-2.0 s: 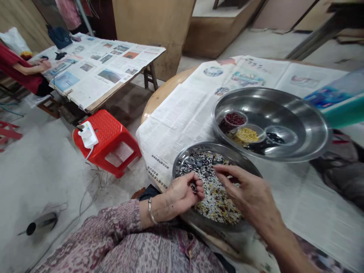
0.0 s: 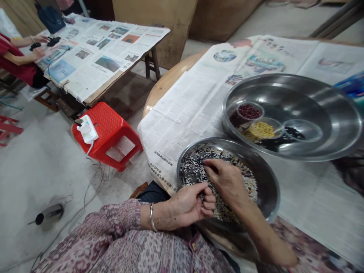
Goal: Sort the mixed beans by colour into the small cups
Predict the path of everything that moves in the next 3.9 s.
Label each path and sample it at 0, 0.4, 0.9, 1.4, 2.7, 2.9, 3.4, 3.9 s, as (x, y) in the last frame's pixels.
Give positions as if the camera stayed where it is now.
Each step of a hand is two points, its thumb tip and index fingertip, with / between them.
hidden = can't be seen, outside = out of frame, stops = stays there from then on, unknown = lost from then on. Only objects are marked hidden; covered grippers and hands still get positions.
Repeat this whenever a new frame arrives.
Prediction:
handful of small black and white beans: (202, 196) (200, 196) (198, 196) (202, 189) (197, 193) (201, 191) (197, 190) (197, 192)
left hand: (210, 183)/(206, 194) (205, 183)/(204, 193) (202, 182)/(205, 190) (206, 176)/(207, 181) (199, 181)/(203, 189) (198, 176)/(213, 182) (203, 177)/(201, 185) (204, 180)/(201, 189)
right hand: (206, 167)/(201, 164) (200, 166)/(191, 159) (202, 158)/(197, 160) (212, 170)/(205, 169) (197, 159)/(192, 161) (211, 158)/(207, 157) (200, 166)/(204, 157) (200, 155)/(198, 151)

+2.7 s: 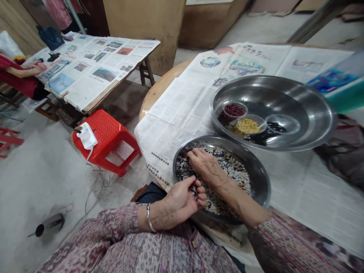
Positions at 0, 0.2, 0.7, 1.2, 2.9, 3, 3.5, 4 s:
handful of small black and white beans: (193, 190) (197, 187) (193, 186) (193, 188) (194, 184) (196, 182) hidden hidden
left hand: (194, 178)/(198, 185) (193, 174)/(206, 178) (197, 174)/(196, 181) (199, 177)/(196, 185) (193, 171)/(202, 174) (194, 169)/(203, 171) (197, 168)/(194, 180) (199, 170)/(194, 181)
right hand: (192, 157)/(187, 160) (204, 155)/(200, 155) (195, 164)/(199, 156) (195, 153)/(192, 151) (204, 154)/(201, 156) (205, 161)/(201, 161) (203, 156)/(203, 152) (209, 154)/(205, 154)

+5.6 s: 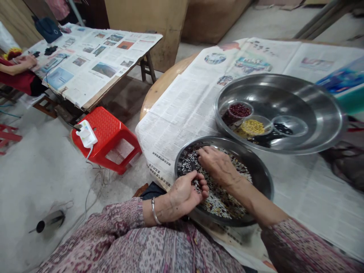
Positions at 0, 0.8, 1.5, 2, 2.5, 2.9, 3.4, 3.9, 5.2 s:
handful of small black and white beans: (197, 185) (196, 185) (196, 184) (196, 179) (215, 174) (216, 171) (209, 167) (215, 177) hidden
left hand: (199, 169)/(200, 177) (200, 169)/(198, 180) (192, 170)/(203, 177) (191, 164)/(208, 167) (210, 154)/(235, 159) (206, 145)/(243, 150) (209, 147)/(235, 145) (209, 146)/(255, 156) unknown
right hand: (204, 156)/(198, 158) (206, 156)/(203, 154) (201, 157)/(196, 156) (213, 158)/(208, 157) (269, 186)/(269, 176) (261, 186)/(263, 176) (252, 191)/(253, 180) (224, 187)/(220, 172) (229, 188)/(223, 183)

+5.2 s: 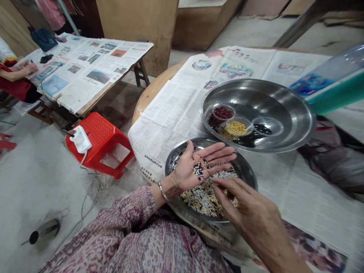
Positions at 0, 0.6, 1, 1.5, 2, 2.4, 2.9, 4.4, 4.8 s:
handful of small black and white beans: hidden (200, 169) (198, 171) (199, 173) (199, 172) (198, 173) (196, 172) (191, 168) (192, 167)
right hand: (212, 188)/(208, 183) (200, 180)/(197, 177) (203, 180)/(197, 171) (206, 188)/(200, 186) (202, 186)/(197, 182) (203, 185)/(196, 178) (202, 188)/(197, 187) (209, 188)/(207, 188) (219, 190)/(218, 188)

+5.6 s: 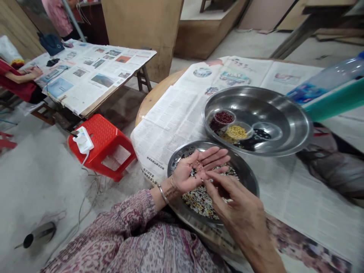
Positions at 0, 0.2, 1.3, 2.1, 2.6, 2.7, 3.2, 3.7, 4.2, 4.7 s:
handful of small black and white beans: (194, 172) (195, 178) (194, 182) (194, 178) stops
left hand: (197, 149)/(222, 149) (199, 152)/(227, 157) (188, 154)/(227, 161) (186, 150)/(222, 153) (185, 150)/(221, 152) (186, 150)/(221, 153) (185, 150)/(219, 152) (185, 150)/(220, 153) (186, 151)/(221, 153) (184, 151)/(217, 153)
right hand: (207, 182)/(205, 174) (205, 180)/(202, 169) (195, 193)/(193, 191) (199, 191)/(198, 190) (198, 189)/(198, 185) (197, 188)/(196, 184) (213, 191)/(210, 191) (198, 187)/(196, 179) (199, 184)/(197, 181) (202, 184)/(199, 179)

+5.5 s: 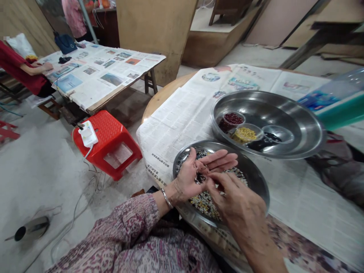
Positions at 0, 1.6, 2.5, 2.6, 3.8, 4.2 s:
handful of small black and white beans: (200, 177) (200, 176) (259, 117) (276, 113) hidden hidden
left hand: (192, 147)/(229, 151) (194, 147)/(225, 150) (255, 92)/(301, 88) (275, 84)/(327, 84) (336, 85)/(315, 111) (318, 102)/(334, 109)
right hand: (210, 180)/(208, 178) (214, 186)/(215, 187) (220, 207)/(226, 200) (219, 206)/(226, 200) (225, 206)/(229, 200) (224, 205)/(228, 200)

